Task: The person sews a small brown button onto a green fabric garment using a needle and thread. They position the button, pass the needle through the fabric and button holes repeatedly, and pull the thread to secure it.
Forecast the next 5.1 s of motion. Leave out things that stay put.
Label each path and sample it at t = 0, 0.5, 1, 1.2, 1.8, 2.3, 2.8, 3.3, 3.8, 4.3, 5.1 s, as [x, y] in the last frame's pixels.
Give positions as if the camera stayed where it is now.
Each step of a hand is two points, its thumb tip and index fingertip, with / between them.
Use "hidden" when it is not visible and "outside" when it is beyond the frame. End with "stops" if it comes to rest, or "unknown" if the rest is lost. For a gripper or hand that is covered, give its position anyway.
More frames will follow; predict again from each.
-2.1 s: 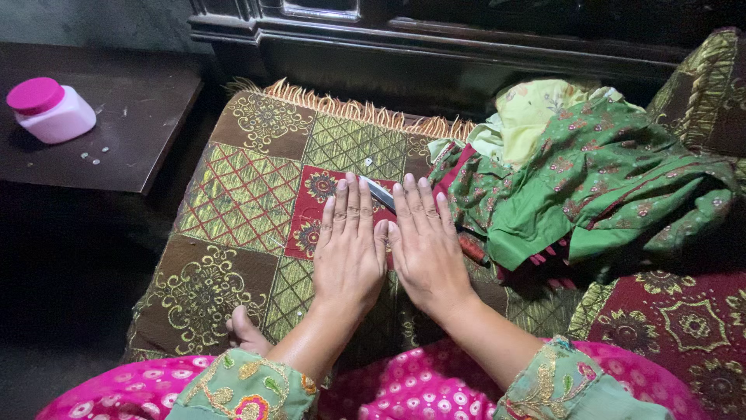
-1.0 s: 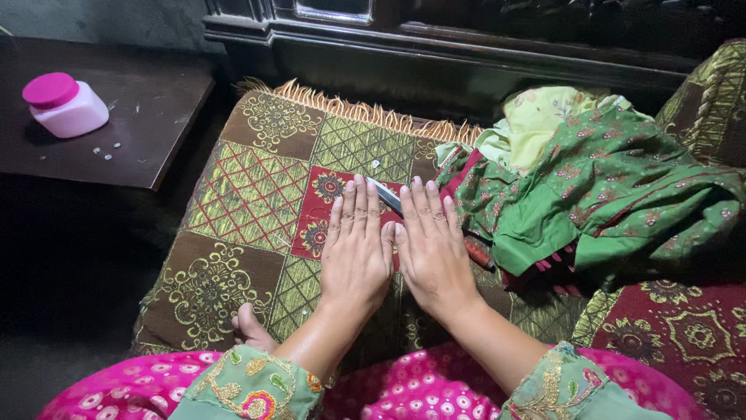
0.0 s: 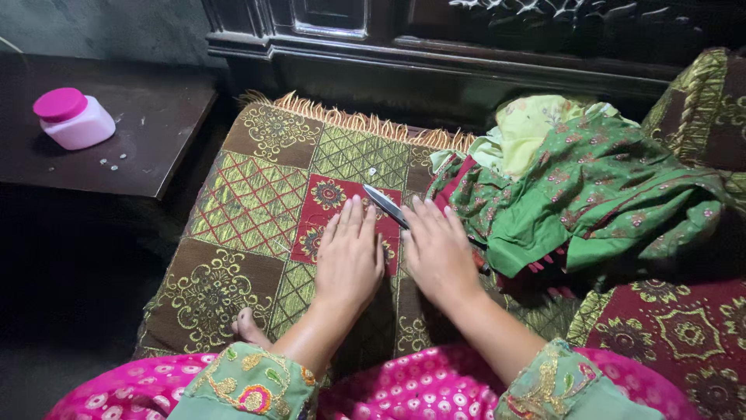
green patterned garment: [585, 196] [585, 196] [585, 196] [585, 196] [585, 196] [577, 202] [544, 227] [379, 210] [409, 331] [452, 311] [452, 311]
gold-handled scissors: [406, 222] [406, 222] [406, 222] [405, 231] [427, 234] [428, 223] stops
left hand: [378, 237]/[368, 205] [368, 266]/[366, 245] [416, 294]/[403, 288] [425, 300]/[419, 296] [389, 295]/[389, 268] [422, 326]/[430, 297] [442, 306]/[414, 236] [362, 229]/[395, 210] [437, 418]/[462, 384] [304, 233]/[295, 221] [315, 213]/[309, 218]
right hand: [407, 235]/[408, 207] [456, 249]/[449, 235] [435, 258]/[436, 240] [426, 259]/[425, 242] [453, 252]/[455, 226] [555, 229]/[561, 200] [468, 243]/[450, 207] [458, 261]/[513, 190] [529, 291]/[519, 267] [397, 273]/[393, 248] [355, 246]/[354, 232]

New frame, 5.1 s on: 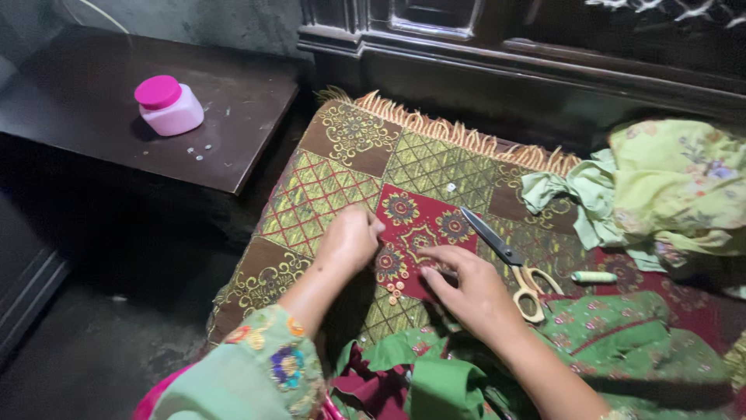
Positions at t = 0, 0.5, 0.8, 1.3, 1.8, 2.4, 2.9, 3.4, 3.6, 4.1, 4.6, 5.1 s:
sewing needle with thread: [380, 239] [428, 204] [404, 185] [512, 307] [524, 322] [517, 305] [525, 281] [511, 284] [511, 288] [515, 295] [498, 287] [486, 286]
left hand: [383, 224]/[376, 229] [417, 205]/[431, 209] [387, 194]/[402, 196] [502, 309]/[506, 310] [512, 328]/[513, 324] [503, 307]/[504, 298] [519, 313]/[521, 290] [501, 301]/[500, 284] [497, 302]/[499, 285] [503, 306]/[503, 288] [491, 295]/[486, 292] [475, 295]/[476, 291]
right hand: [427, 272]/[426, 254] [473, 219]/[409, 235] [445, 267]/[418, 276] [566, 334]/[540, 251] [565, 356]/[548, 326] [526, 312]/[514, 302] [539, 292]/[528, 269] [517, 306]/[521, 290] [519, 309]/[526, 294] [516, 307]/[525, 293] [522, 307]/[512, 283] [505, 303]/[508, 284]

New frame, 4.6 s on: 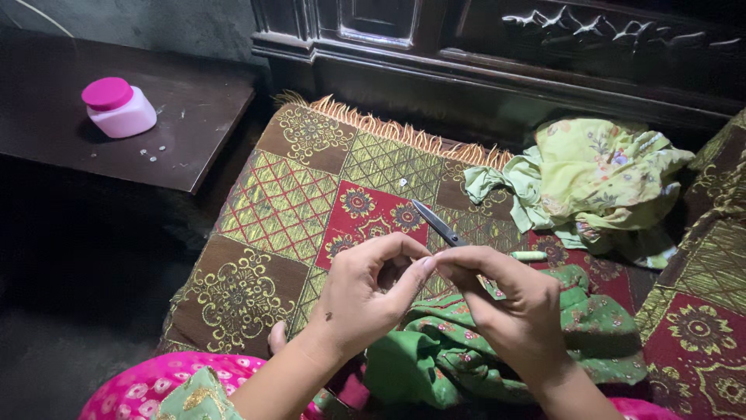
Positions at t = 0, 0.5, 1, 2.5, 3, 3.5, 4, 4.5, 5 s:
sewing needle with thread: [435, 259] [426, 259] [432, 262] [481, 215] [492, 207] [524, 210] [526, 210] [491, 224] [452, 242]
left hand: [428, 264]/[425, 264] [416, 267]/[417, 264] [420, 275]/[412, 270] [409, 319]/[412, 315] [345, 209]/[355, 217] [385, 270]/[388, 265] [335, 244]/[336, 242] [320, 224]/[308, 233] [368, 287]/[339, 288]
right hand: [456, 276]/[446, 255] [443, 274]/[444, 257] [444, 268]/[444, 256] [499, 220]/[478, 216] [507, 214]/[482, 206] [538, 203]/[523, 204] [529, 208]/[523, 204] [502, 222]/[491, 231] [470, 253]/[452, 241]

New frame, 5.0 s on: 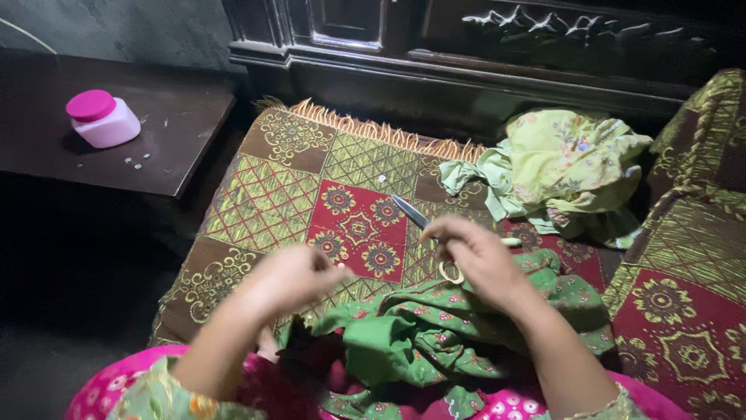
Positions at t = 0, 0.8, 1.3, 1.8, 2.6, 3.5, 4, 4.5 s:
green patterned garment: [455, 333] [450, 334] [445, 344] [425, 322] [396, 301] [401, 310] [403, 315] [414, 312]
sewing needle with thread: [428, 233] hidden hidden hidden [400, 287] [408, 288] [426, 282] [432, 279]
left hand: [349, 279]/[322, 283] [393, 355]/[381, 320] [364, 271]/[359, 252] [373, 272]/[376, 276] [370, 279]/[372, 293] [377, 277]/[374, 291] [387, 290]/[387, 288] [406, 328]/[390, 309]
right hand: [444, 243]/[427, 232] [412, 267]/[410, 258] [473, 282]/[470, 263] [472, 291]/[467, 264] [423, 302]/[413, 281] [419, 295]/[424, 278] [436, 288]/[435, 277] [453, 281]/[448, 268]

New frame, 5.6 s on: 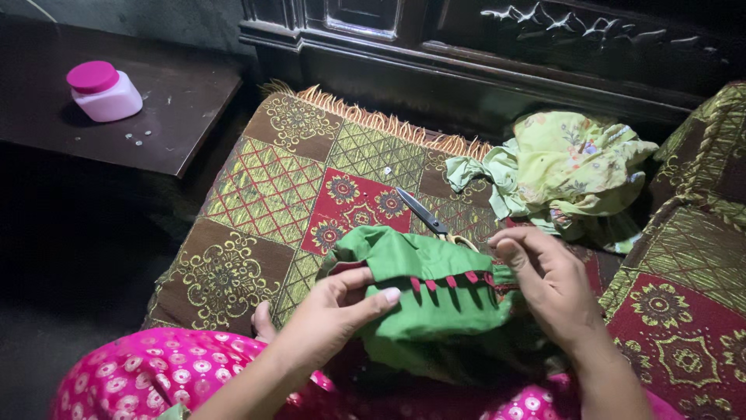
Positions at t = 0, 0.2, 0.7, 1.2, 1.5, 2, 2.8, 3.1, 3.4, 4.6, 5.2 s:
green patterned garment: [443, 303] [435, 307] [435, 316] [432, 309] [430, 307] [429, 304] [436, 308] [436, 304] [436, 306] [444, 312] [449, 313]
sewing needle with thread: hidden hidden hidden hidden hidden [478, 259] [475, 254] [481, 232] [474, 240] [440, 283] [434, 288]
left hand: [395, 295]/[406, 281] [389, 289]/[395, 282] [385, 277]/[394, 292] [390, 274]/[391, 289] [388, 276]/[397, 284] [386, 275]/[390, 278] [387, 289]/[395, 273] [387, 291]/[394, 275] [397, 299]/[405, 277] [408, 306]/[394, 274] [414, 316]/[399, 273]
right hand: [502, 248]/[495, 245] [485, 271]/[478, 268] [491, 273]/[488, 263] [491, 279]/[489, 262] [491, 279]/[489, 262] [490, 281]/[486, 262] [495, 264]/[481, 252] [516, 265]/[495, 223] [504, 282]/[492, 252] [481, 310]/[443, 283] [458, 305]/[438, 290]

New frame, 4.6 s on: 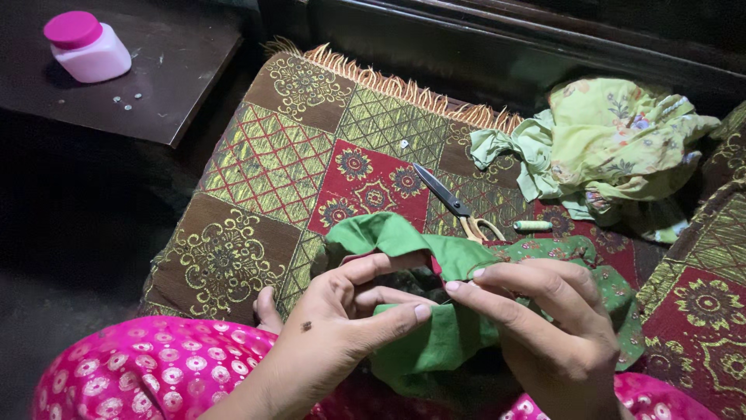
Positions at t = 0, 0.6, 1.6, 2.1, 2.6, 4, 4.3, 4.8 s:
green patterned garment: [460, 313] [466, 315] [464, 316] [461, 311] [459, 305] [453, 326] [457, 326] [479, 322]
sewing needle with thread: [457, 281] [449, 285] [443, 299] [429, 284] [427, 294] hidden hidden hidden
left hand: [419, 304]/[403, 264] [426, 318]/[409, 264] [432, 322]/[424, 270] [411, 298]/[401, 261] [418, 313]/[409, 280] [379, 301]/[366, 286] [387, 314]/[375, 299] [469, 396]/[471, 380]
right hand: [504, 313]/[462, 282] [477, 306]/[455, 289] [470, 313]/[450, 302] [459, 316]/[448, 280] [460, 320]/[445, 301] [452, 278]/[423, 250] [415, 284]/[428, 245] [460, 299]/[455, 271]

